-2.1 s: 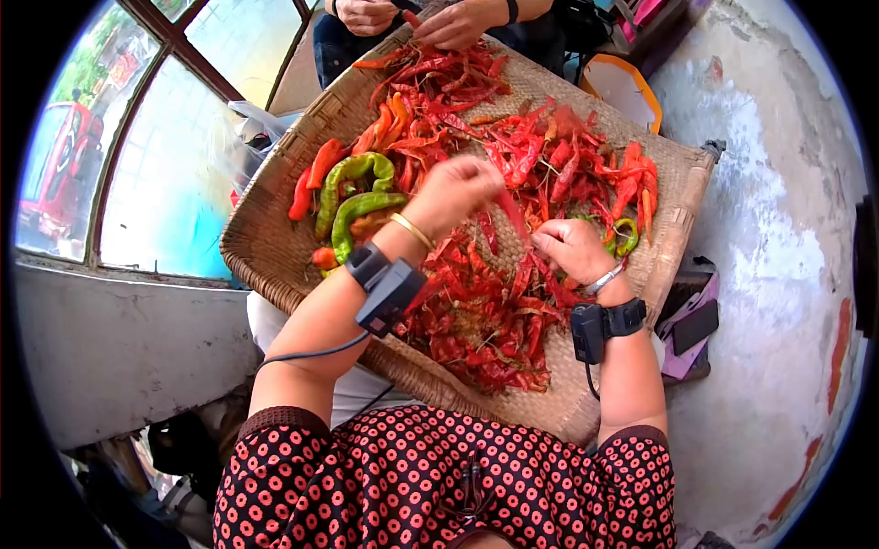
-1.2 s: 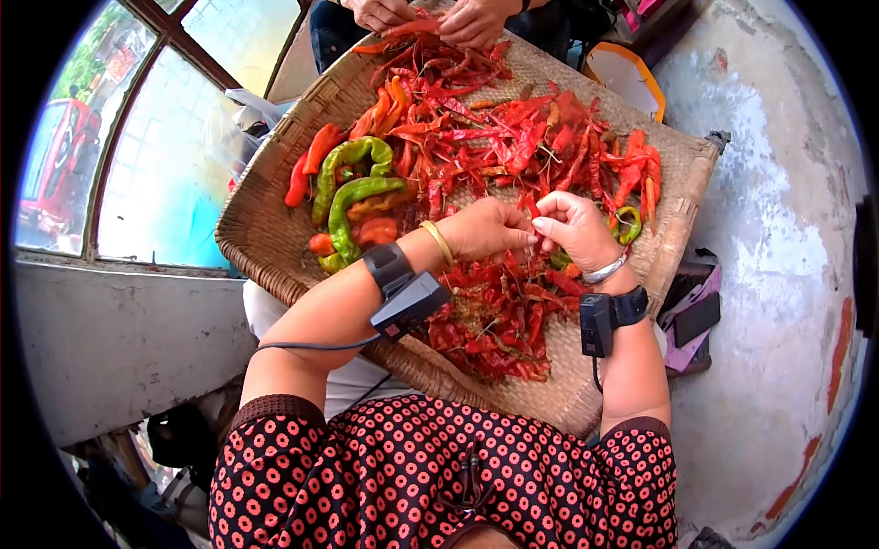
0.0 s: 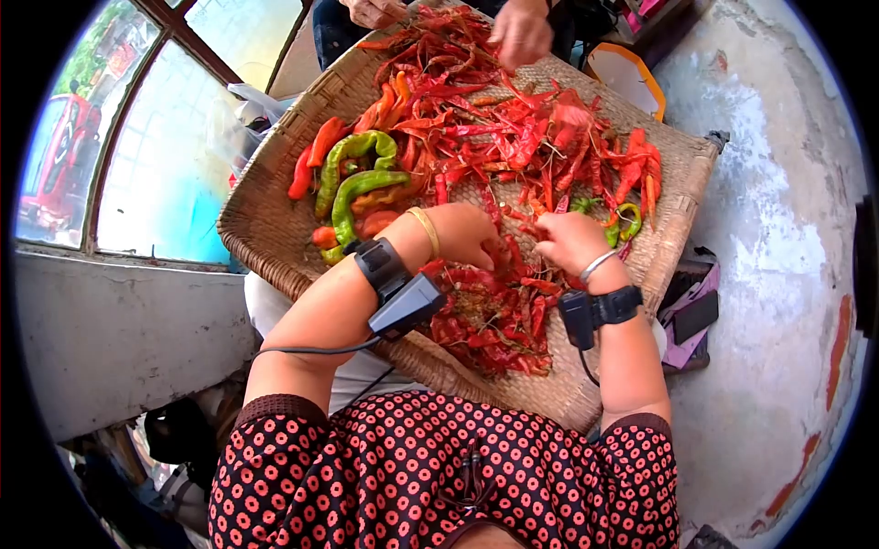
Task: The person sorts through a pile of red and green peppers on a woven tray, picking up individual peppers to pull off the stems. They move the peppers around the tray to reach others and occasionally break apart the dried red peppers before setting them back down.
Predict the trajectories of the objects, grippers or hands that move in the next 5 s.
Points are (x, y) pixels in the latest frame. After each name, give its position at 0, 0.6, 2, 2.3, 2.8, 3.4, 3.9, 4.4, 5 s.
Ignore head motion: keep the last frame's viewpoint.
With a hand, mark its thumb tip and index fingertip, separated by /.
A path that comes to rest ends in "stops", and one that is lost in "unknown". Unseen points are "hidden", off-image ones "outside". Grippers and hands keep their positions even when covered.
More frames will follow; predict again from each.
dried red pepper: (497, 255) (523, 221) hidden hidden hidden hidden hidden hidden hidden
dried red pepper: hidden hidden hidden hidden hidden hidden hidden (502, 156) (530, 194)
left hand: (491, 268)/(490, 253) (508, 219)/(517, 207) (469, 123)/(458, 100) (517, 223)/(528, 204) (509, 161)/(512, 162) (536, 239)/(543, 218) (508, 199)/(504, 197) (483, 115)/(490, 134) (525, 202)/(524, 204)
right hand: (538, 240)/(543, 226) (540, 238)/(535, 228) (545, 185)/(536, 174) (536, 237)/(535, 217) (539, 252)/(528, 232) (543, 229)/(536, 220) (549, 225)/(542, 219) (548, 253)/(529, 235) (566, 195)/(557, 187)

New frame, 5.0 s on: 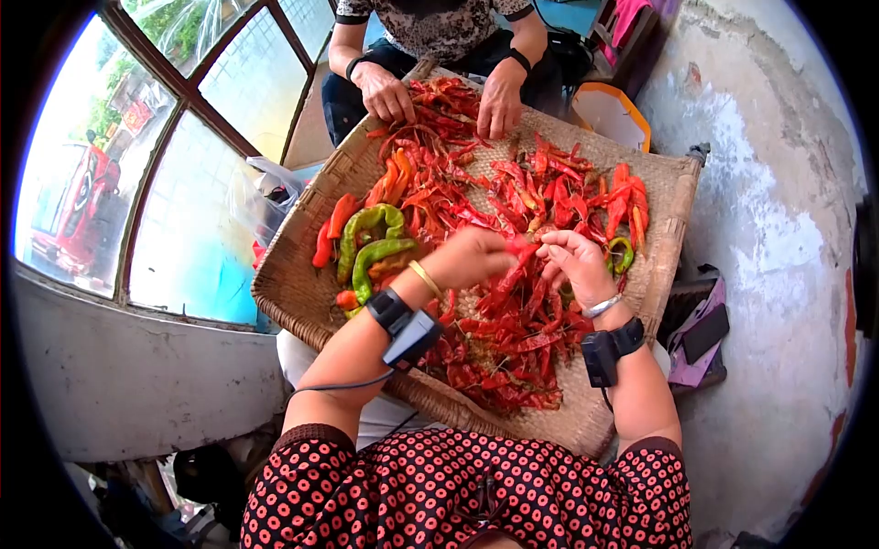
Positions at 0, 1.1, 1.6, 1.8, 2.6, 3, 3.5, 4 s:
dried red pepper: (519, 248) (442, 150) hidden hidden hidden hidden hidden hidden
left hand: (514, 256)/(515, 257) (463, 190)/(456, 176) (519, 291)/(530, 264) (537, 283)/(538, 251) (513, 259)/(514, 232) (503, 285)/(497, 280) (506, 225)/(509, 238) (508, 275)/(518, 253)
right hand: (551, 244)/(542, 238) (550, 252)/(551, 229) (563, 245)/(557, 231) (546, 249)/(541, 237) (550, 274)/(564, 272) (558, 250)/(556, 256) (557, 241)/(553, 244) (530, 269)/(541, 265)

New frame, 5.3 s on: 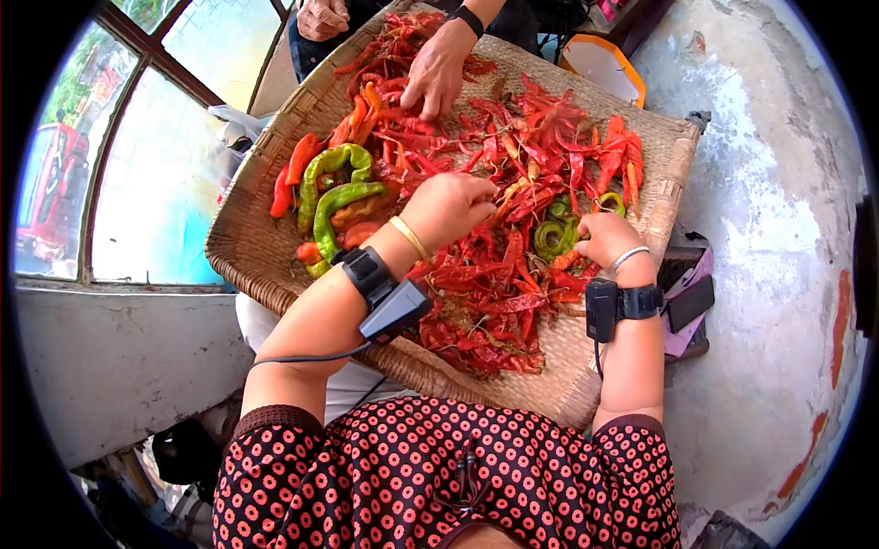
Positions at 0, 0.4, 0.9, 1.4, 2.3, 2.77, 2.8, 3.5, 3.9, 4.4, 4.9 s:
curled green pepper: (554, 236) (554, 236) (554, 236) (554, 236) (554, 236) (554, 220) (555, 218) (563, 230) (547, 237) (548, 229) (538, 215)
small orange pepper: (564, 259) (564, 263) (563, 261) (524, 219) (448, 109) (449, 121) stops
left hand: (489, 206)/(491, 190) (490, 231)/(495, 216) (504, 243)/(510, 230) (527, 241)/(526, 237) (451, 128)/(459, 129) (496, 229)/(501, 211) (496, 231)/(502, 213) (522, 223)/(523, 202) (538, 257)/(540, 250) (536, 236)/(545, 232) (525, 209)/(533, 189)
right hand: (580, 245)/(584, 231) (570, 241)/(579, 239) (569, 244)/(574, 239) (539, 219)/(535, 212) (525, 283)/(529, 280) (542, 252)/(554, 245) (541, 250)/(554, 245) (588, 213)/(566, 215) (560, 205)/(535, 212) (574, 202)/(542, 200) (564, 196)/(536, 198)

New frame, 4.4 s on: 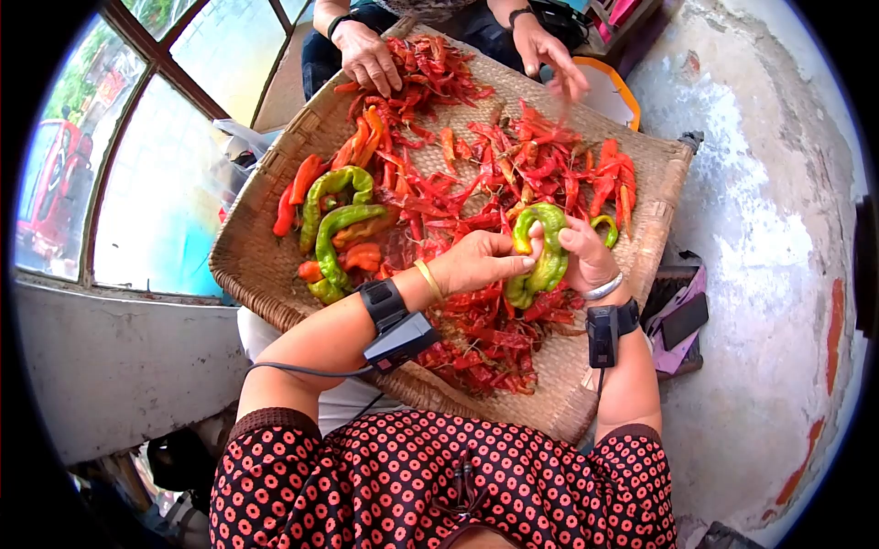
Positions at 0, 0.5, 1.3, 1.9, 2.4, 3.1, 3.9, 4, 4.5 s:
curled green pepper: (541, 253) (531, 239) (308, 235) (316, 228) stops
long orange-red pepper: hidden hidden hidden hidden hidden hidden (452, 241) (448, 239) (515, 220)
left hand: (529, 259)/(538, 255) (519, 234)/(527, 214) (288, 224)/(291, 206) (408, 176)/(393, 165) (446, 217)/(461, 207) (429, 200)/(426, 200) (414, 226)/(409, 215) (415, 227)/(412, 217) (404, 190)/(400, 174)
right hand: (566, 227)/(535, 225) (556, 221)/(530, 222) (522, 249)/(518, 242) (520, 255)/(519, 246) (521, 250)/(519, 241) (478, 224)/(481, 205) (495, 234)/(503, 229) (498, 229)/(504, 225) (547, 214)/(545, 212)

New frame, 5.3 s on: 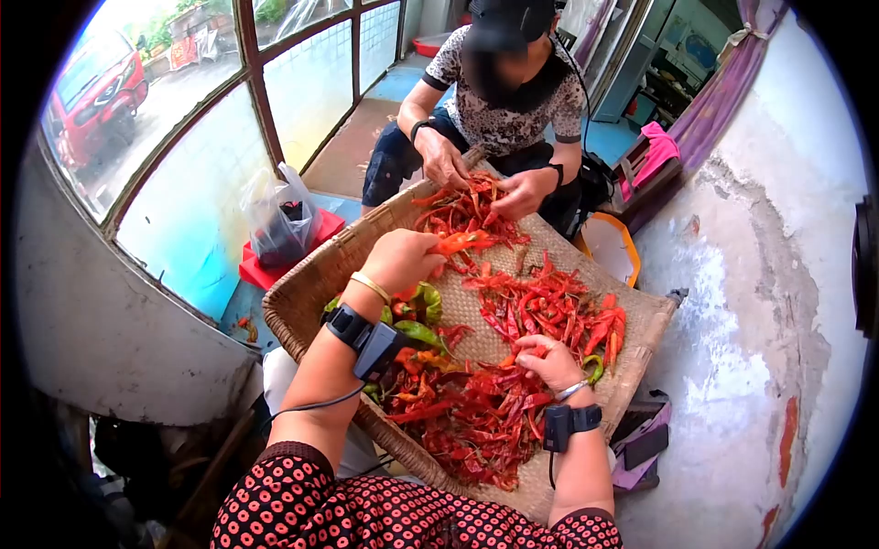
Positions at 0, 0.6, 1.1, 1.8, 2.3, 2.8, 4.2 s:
long orange-red pepper: (460, 243) (410, 251) stops
left hand: (445, 257)/(434, 253) (512, 353)/(517, 334) (515, 302)/(516, 305) (552, 340)/(552, 323) (534, 368)/(546, 359) (507, 300)/(508, 302) (530, 357)/(542, 341)
right hand: (521, 354)/(517, 342) (501, 366)/(505, 350) (534, 349)/(540, 332) (537, 354)/(543, 356) (536, 370)/(530, 367) (552, 334)/(550, 326) (533, 361)/(533, 358)

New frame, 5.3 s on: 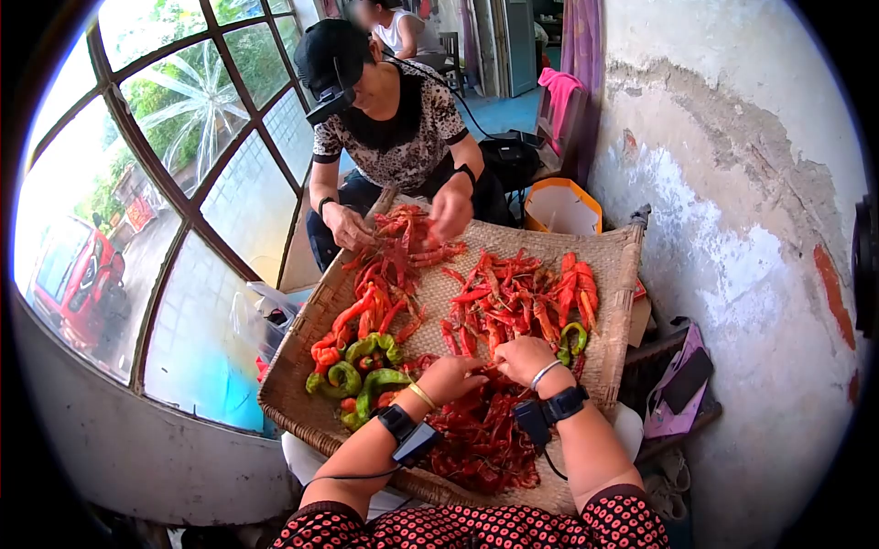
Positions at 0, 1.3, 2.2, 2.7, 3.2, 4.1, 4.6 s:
smooth tapered orange pepper: hidden hidden hidden hidden hidden (488, 360) (447, 295)
slender red pepper: hidden (449, 323) (419, 270) (419, 270) (419, 270) (419, 270) hidden
left hand: (482, 377)/(485, 364) (446, 323)/(450, 326) (479, 351)/(480, 357) (448, 327)/(435, 306) (486, 368)/(484, 367) (482, 380)/(487, 359) (443, 320)/(447, 325)
right hand: (502, 362)/(502, 357) (488, 371)/(490, 355) (480, 350)/(473, 341) (484, 369)/(490, 360) (487, 332)/(483, 322) (496, 343)/(495, 338) (506, 320)/(504, 315)

